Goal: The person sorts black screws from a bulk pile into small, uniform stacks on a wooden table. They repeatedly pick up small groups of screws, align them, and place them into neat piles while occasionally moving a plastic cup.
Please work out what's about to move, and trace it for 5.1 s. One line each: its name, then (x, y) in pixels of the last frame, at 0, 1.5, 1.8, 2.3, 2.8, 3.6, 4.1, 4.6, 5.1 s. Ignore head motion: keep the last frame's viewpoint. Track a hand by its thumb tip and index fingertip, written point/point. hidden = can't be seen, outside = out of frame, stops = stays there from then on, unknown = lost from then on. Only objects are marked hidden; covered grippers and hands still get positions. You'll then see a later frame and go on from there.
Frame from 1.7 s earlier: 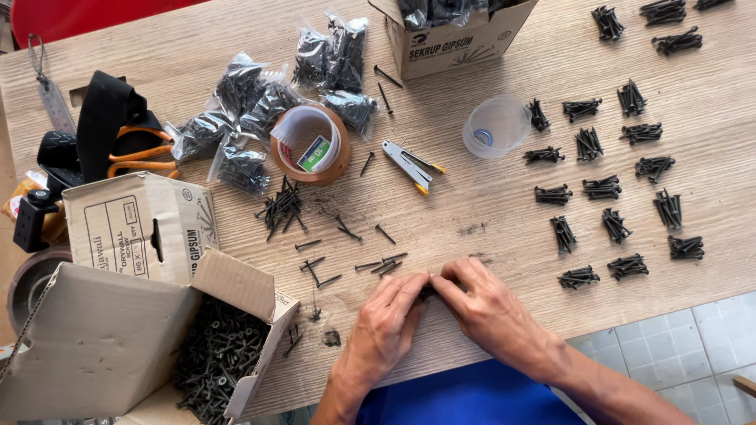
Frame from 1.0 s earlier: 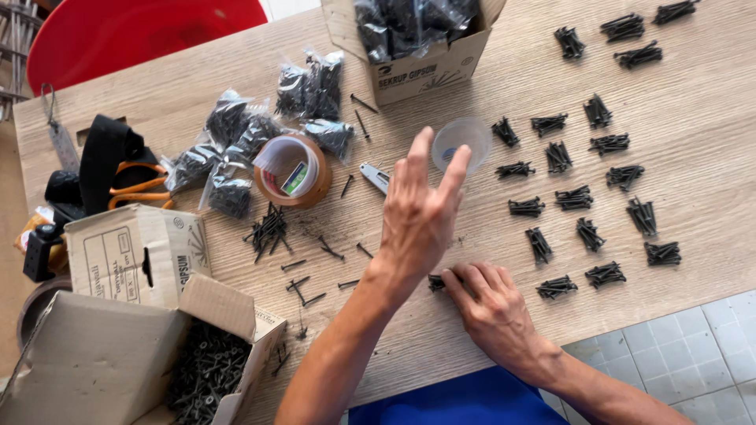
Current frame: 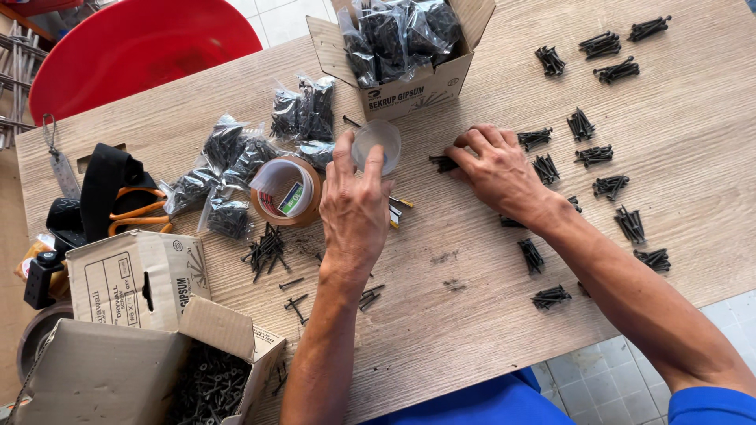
small bunch of black screws: (370, 296) (375, 299) (372, 298) (375, 300) (376, 318) (367, 325) (366, 327) (377, 326) (382, 324)
left hand: (387, 182)/(377, 149) (370, 311)/(362, 285) (368, 311)/(358, 283) (370, 309)/(366, 281) (369, 326)/(378, 311) (364, 328)/(374, 319) (364, 330)/(377, 317) (370, 333)/(385, 319) (368, 334)/(388, 318)
right hand: (449, 171)/(450, 152) (380, 306)/(374, 284) (385, 288)/(361, 269) (407, 277)/(383, 279) (327, 265)/(337, 264) (295, 314)/(298, 308) (301, 301)/(310, 298) (343, 297)/(327, 277) (370, 289)/(370, 278)

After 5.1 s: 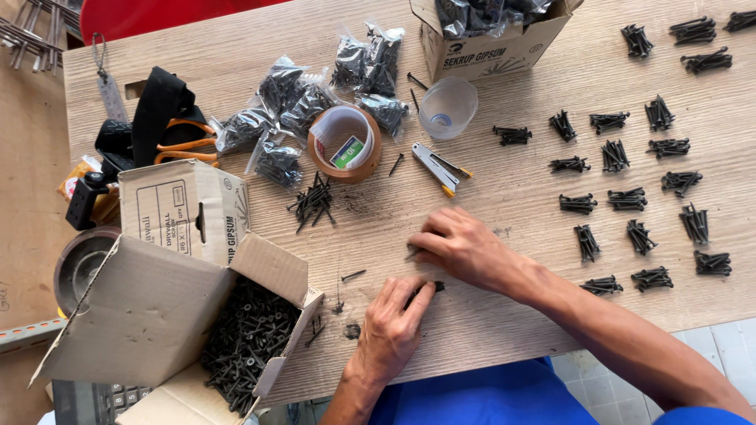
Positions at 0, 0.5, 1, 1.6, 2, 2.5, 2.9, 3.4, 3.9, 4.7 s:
small bunch of black screws: (430, 288) (441, 281) (435, 282) (446, 282) (439, 278) (434, 279) (516, 177) (516, 170) stops
left hand: (410, 298)/(433, 284) (438, 291)/(437, 271) (434, 290)/(427, 257) (444, 289)/(445, 276) (440, 289)/(419, 257) (433, 285)/(435, 264) (440, 283)/(429, 256) (438, 283)/(427, 256) (377, 274)/(365, 256) (381, 278)/(377, 259)
right hand: (413, 254)/(413, 243) (459, 267)/(447, 255) (442, 248)/(437, 236) (432, 246)/(437, 238) (448, 265)/(426, 258) (451, 276)/(439, 265) (515, 185)/(528, 181) (510, 171)/(528, 170) (424, 216)/(430, 206) (391, 253)/(383, 243)

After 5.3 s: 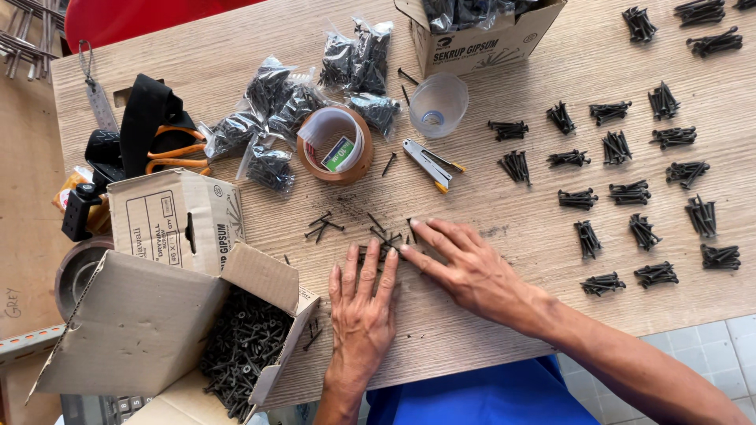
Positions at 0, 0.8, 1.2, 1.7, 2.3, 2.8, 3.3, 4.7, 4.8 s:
small bunch of black screws: hidden (429, 262) (427, 263) (456, 249) (468, 240) (465, 243) (457, 244) (386, 228) (395, 233)
left hand: (396, 287)/(394, 253) (409, 290)/(401, 264) (410, 290)/(400, 261) (411, 289)/(401, 265) (416, 289)/(407, 268) (414, 288)/(406, 268) (413, 290)/(405, 269) (402, 287)/(391, 267) (404, 288)/(394, 266)
right hand: (434, 268)/(404, 248) (459, 261)/(444, 261) (434, 263)/(436, 259) (467, 250)/(472, 244) (467, 250)/(476, 230) (478, 248)/(484, 242) (451, 254)/(455, 230) (392, 224)/(382, 216) (400, 218)/(387, 210)

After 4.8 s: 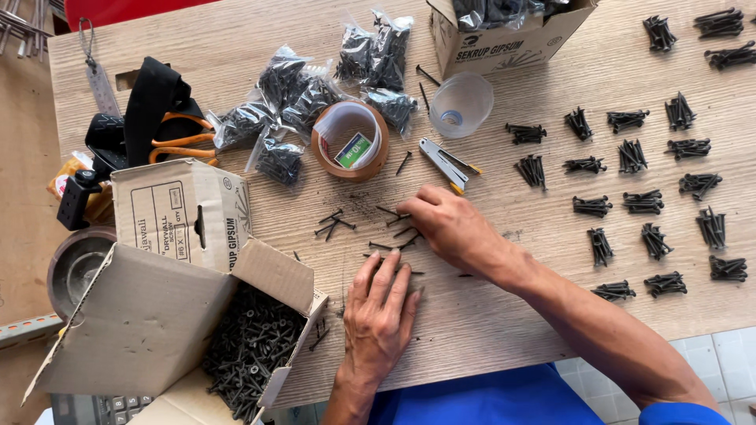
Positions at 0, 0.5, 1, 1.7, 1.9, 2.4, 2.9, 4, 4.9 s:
small bunch of black screws: (408, 233) (418, 227) (423, 228) (440, 230) (440, 232) (439, 236) (438, 242) (436, 244) (443, 244)
left hand: (418, 290)/(408, 266) (420, 291)/(410, 266) (421, 291)/(411, 267) (420, 247)/(423, 243) (412, 248)/(421, 244) (409, 252)/(426, 245) (414, 249)/(425, 233) (427, 251)/(429, 226) (430, 252)/(431, 223)
right hand: (413, 218)/(400, 209) (429, 219)/(415, 212) (442, 227)/(421, 216) (454, 233)/(439, 210) (455, 233)/(447, 216) (457, 230)/(448, 226) (451, 232)/(448, 222) (442, 247)/(431, 238) (456, 231)/(435, 226)

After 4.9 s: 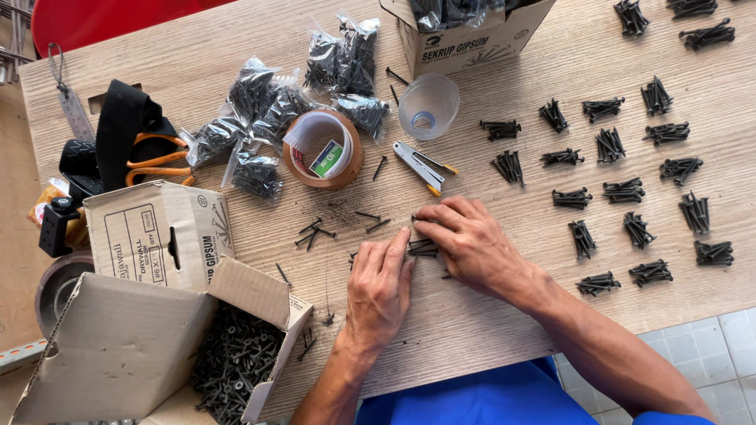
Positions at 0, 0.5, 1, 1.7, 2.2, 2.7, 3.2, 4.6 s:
small bunch of black screws: (423, 247) (421, 244) (454, 265) (517, 219) stops
left hand: (410, 256)/(409, 227) (408, 255)/(402, 226) (406, 255)/(402, 226) (404, 257)/(398, 229) (390, 259)/(375, 233) (356, 294)/(358, 275) (355, 291)/(357, 272) (362, 282)/(354, 260)
right hand: (437, 233)/(415, 229) (427, 242)/(415, 240) (455, 275)/(447, 259) (523, 229)/(512, 211) (520, 236)/(512, 210) (401, 233)/(377, 228) (379, 233)/(365, 234) (382, 265)/(358, 261)

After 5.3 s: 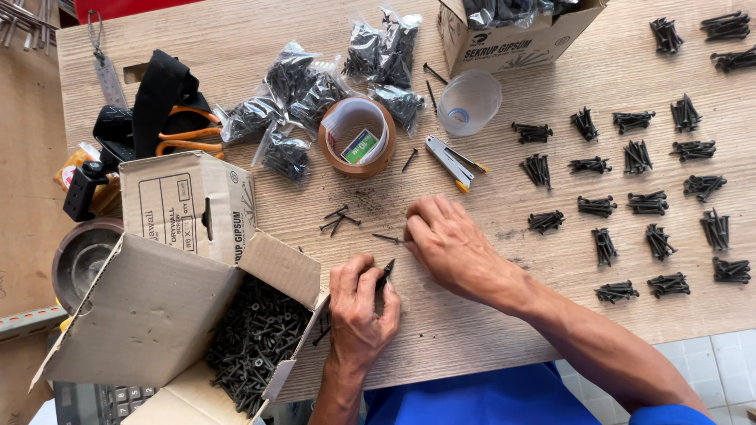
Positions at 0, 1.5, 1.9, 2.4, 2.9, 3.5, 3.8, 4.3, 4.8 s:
small bunch of black screws: (385, 274) (391, 278) (391, 277) (391, 278) (395, 278) (408, 282) (432, 280) (442, 280) (440, 291)
left hand: (387, 284)/(381, 270) (390, 286)/(388, 280) (391, 285)/(389, 276) (393, 285)/(389, 277) (394, 286)/(392, 277) (410, 289)/(405, 279) (431, 302)/(438, 285) (438, 294)/(437, 273) (436, 299)/(442, 284)
right hand: (408, 245)/(416, 236) (370, 248)/(380, 241) (382, 248)/(383, 240) (395, 237)/(396, 235) (444, 229)/(421, 223) (457, 248)/(456, 237) (440, 266)/(436, 260) (454, 277)/(435, 262) (450, 293)/(440, 282)

